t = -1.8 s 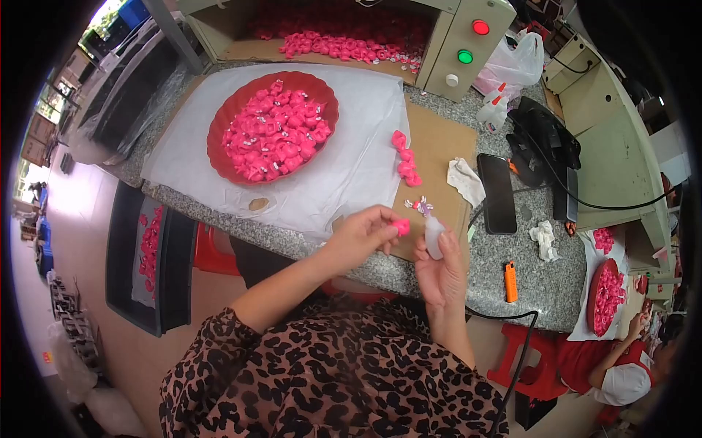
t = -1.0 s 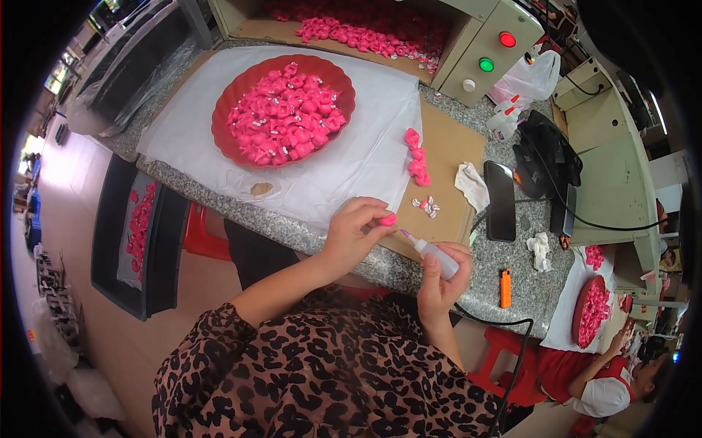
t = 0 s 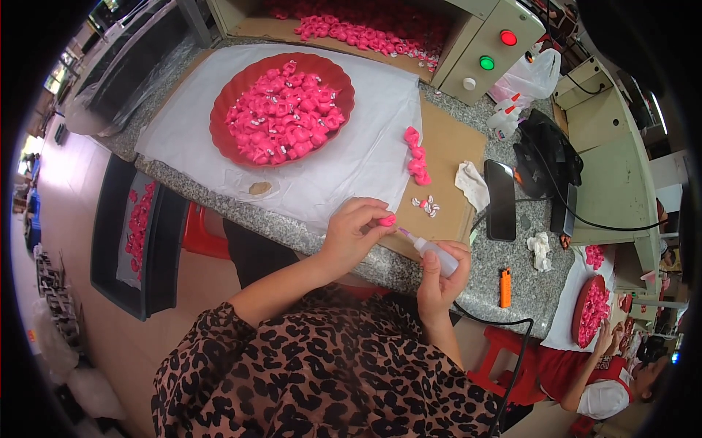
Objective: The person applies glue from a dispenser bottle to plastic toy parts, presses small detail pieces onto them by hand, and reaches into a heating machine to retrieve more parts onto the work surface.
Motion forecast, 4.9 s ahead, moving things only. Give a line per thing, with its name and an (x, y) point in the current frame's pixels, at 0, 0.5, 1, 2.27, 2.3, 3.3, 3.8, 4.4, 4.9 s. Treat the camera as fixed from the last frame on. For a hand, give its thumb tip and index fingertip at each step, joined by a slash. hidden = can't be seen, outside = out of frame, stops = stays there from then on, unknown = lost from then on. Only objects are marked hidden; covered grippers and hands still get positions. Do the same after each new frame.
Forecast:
translucent glue bottle: (438, 256) (453, 252) (447, 252) (444, 259) (444, 259) (459, 246) (454, 221) (451, 215) (440, 248)
pink plastic toy part: (386, 220) (388, 217) (392, 225) (391, 223) (391, 223) (386, 230) (399, 235) stops
small white detail piece: hidden hidden hidden hidden hidden hidden hidden (436, 204) (415, 231)
left hand: (390, 229)/(391, 218) (388, 223)/(392, 211) (387, 229)/(398, 218) (387, 229)/(395, 217) (387, 229)/(395, 217) (392, 245)/(383, 232) (400, 249)/(398, 238) (400, 251)/(404, 229) (399, 236)/(405, 228)
right hand: (432, 254)/(443, 249) (454, 251)/(459, 244) (444, 249)/(452, 244) (439, 256)/(448, 252) (439, 257)/(448, 252) (458, 250)/(458, 232) (443, 219)/(444, 214) (437, 219)/(440, 210) (418, 238)/(419, 234)

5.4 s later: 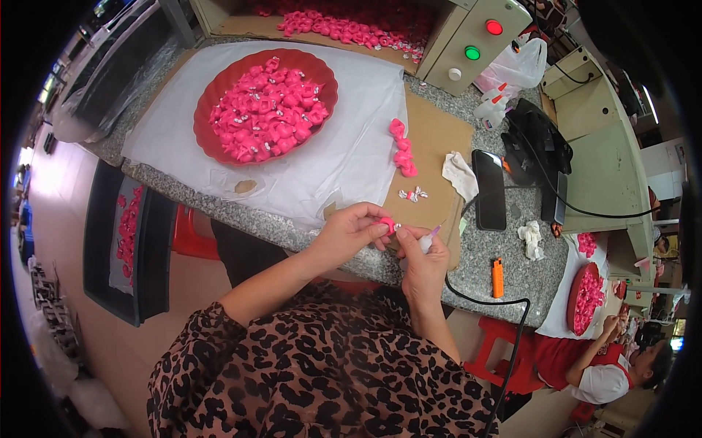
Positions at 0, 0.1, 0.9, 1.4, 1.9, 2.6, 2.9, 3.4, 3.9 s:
pink plastic toy part: (386, 226) (385, 226) (388, 229) (389, 231) (392, 231) (384, 224) (340, 174) hidden hidden
left hand: (387, 229)/(392, 221) (387, 229)/(391, 222) (385, 230)/(392, 225) (399, 240)/(408, 239) (401, 239)/(405, 243) (379, 223)/(393, 231) (341, 181)/(346, 177) (396, 173)/(409, 156) (389, 183)/(391, 171)
right hand: (407, 232)/(404, 229) (404, 233)/(402, 231) (408, 231)/(402, 229) (402, 236)/(394, 236) (406, 237)/(394, 236) (433, 231)/(411, 231) (435, 234)/(418, 227) (450, 234)/(432, 223) (446, 234)/(436, 224)

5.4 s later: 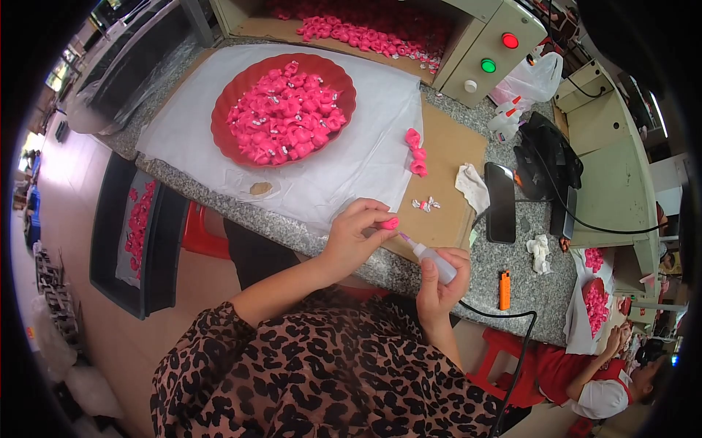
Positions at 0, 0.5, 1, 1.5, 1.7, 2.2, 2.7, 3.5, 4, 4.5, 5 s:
translucent glue bottle: (437, 264) (440, 261) (451, 257) (446, 252) (446, 253) (443, 256) (443, 257) (439, 258) (455, 241) (470, 226) (454, 206)
right hand: (430, 261)/(442, 256) (433, 260)/(445, 255) (448, 254)/(456, 249) (440, 250)/(450, 245) (440, 251)/(449, 246) (437, 253)/(447, 248) (437, 255)/(447, 250) (432, 257)/(443, 252) (460, 244)/(459, 235) (454, 217)/(453, 223) (439, 203)/(443, 209)

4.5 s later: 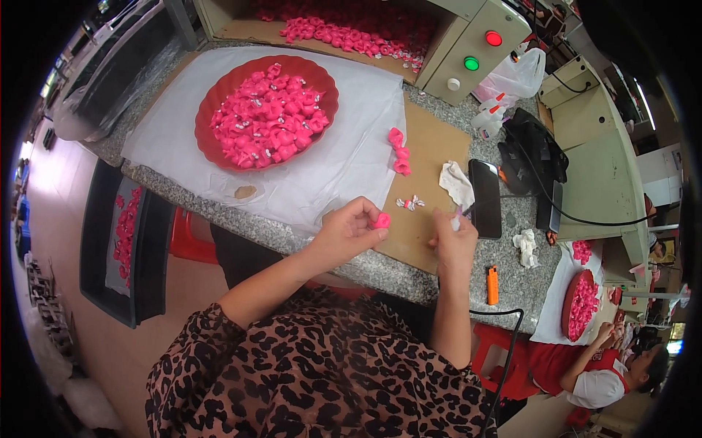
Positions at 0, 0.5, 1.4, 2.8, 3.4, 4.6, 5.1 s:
translucent glue bottle: (456, 223) (439, 203) (418, 245) (416, 251) (415, 254) (417, 252) (427, 247)
pink plastic toy part: (381, 221) (382, 227) (380, 227) (390, 231) (390, 233) (338, 173) hidden
small white detail piece: (420, 203) (410, 211) (392, 228) hidden hidden (340, 169) hidden
left hand: (387, 236)/(380, 224) (388, 244)/(394, 221) (384, 235)/(389, 222) (395, 238)/(401, 242) (401, 239)/(403, 244) (338, 181)/(341, 169) (407, 165)/(385, 156)
right hand: (439, 215)/(439, 220) (424, 201)/(429, 207) (398, 235)/(398, 233) (403, 236)/(391, 233) (405, 239)/(393, 240) (433, 238)/(414, 232) (441, 237)/(429, 226)

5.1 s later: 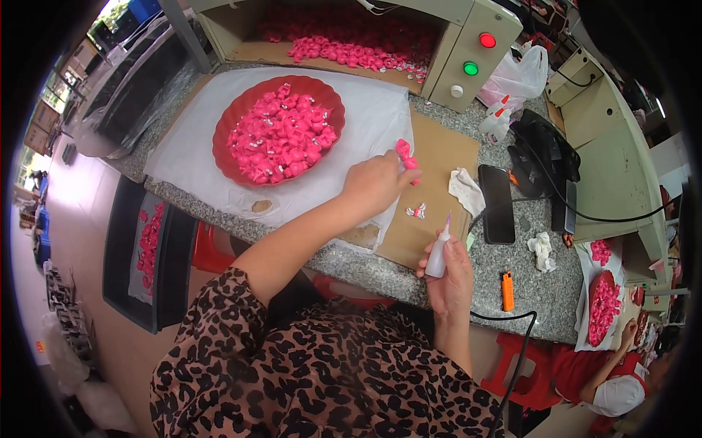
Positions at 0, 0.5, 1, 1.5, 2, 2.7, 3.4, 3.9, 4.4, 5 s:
pink plastic toy part: (414, 178) (392, 191) (381, 214) (385, 227) (386, 228) (387, 224) (386, 230) stops
left hand: (415, 176)/(394, 168) (395, 197)/(397, 187) (386, 228)/(387, 200) (389, 237)/(389, 228) (388, 238)/(390, 228) (385, 234)/(391, 219) (381, 236)/(399, 218) (381, 238)/(397, 217) (380, 234)/(396, 221) (386, 243)/(383, 231)
right hand: (450, 245)/(439, 234) (445, 252)/(446, 238) (455, 248)/(453, 237) (431, 262)/(440, 255) (429, 262)/(439, 255) (441, 257)/(449, 250) (438, 253)/(446, 246) (437, 254)/(446, 247) (435, 257)/(444, 250) (429, 258)/(439, 253)

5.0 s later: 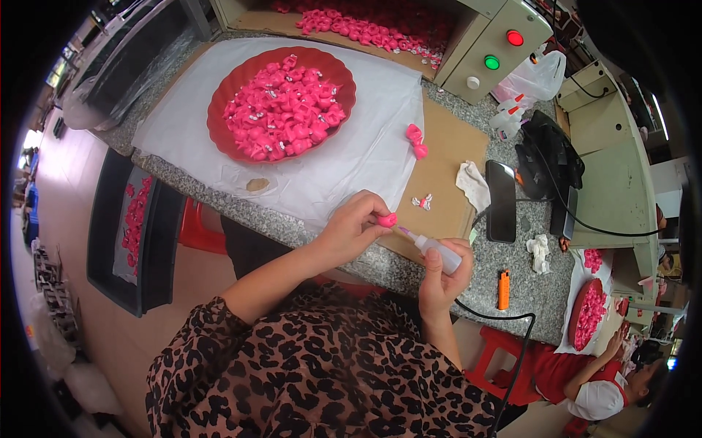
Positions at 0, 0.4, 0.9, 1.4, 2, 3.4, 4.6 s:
translucent glue bottle: (440, 254) (454, 243) (454, 220) (437, 206) (437, 243) (426, 252) (415, 264)
pink plastic toy part: (386, 220) (386, 221) (389, 214) (385, 215) (393, 222) (402, 233) (401, 230)
small white detail piece: hidden (416, 202) (416, 202) (412, 212) (406, 225) hidden hidden
left hand: (389, 231)/(387, 218) (390, 231)/(386, 219) (388, 226)/(387, 215) (389, 229)/(401, 208) (396, 229)/(401, 218) (409, 242)/(417, 244) (398, 234)/(408, 236)
right hand: (433, 252)/(444, 247) (454, 245)/(458, 237) (453, 215)/(457, 206) (423, 202)/(431, 201) (415, 230)/(416, 228) (416, 236)/(402, 234) (429, 233)/(410, 241)

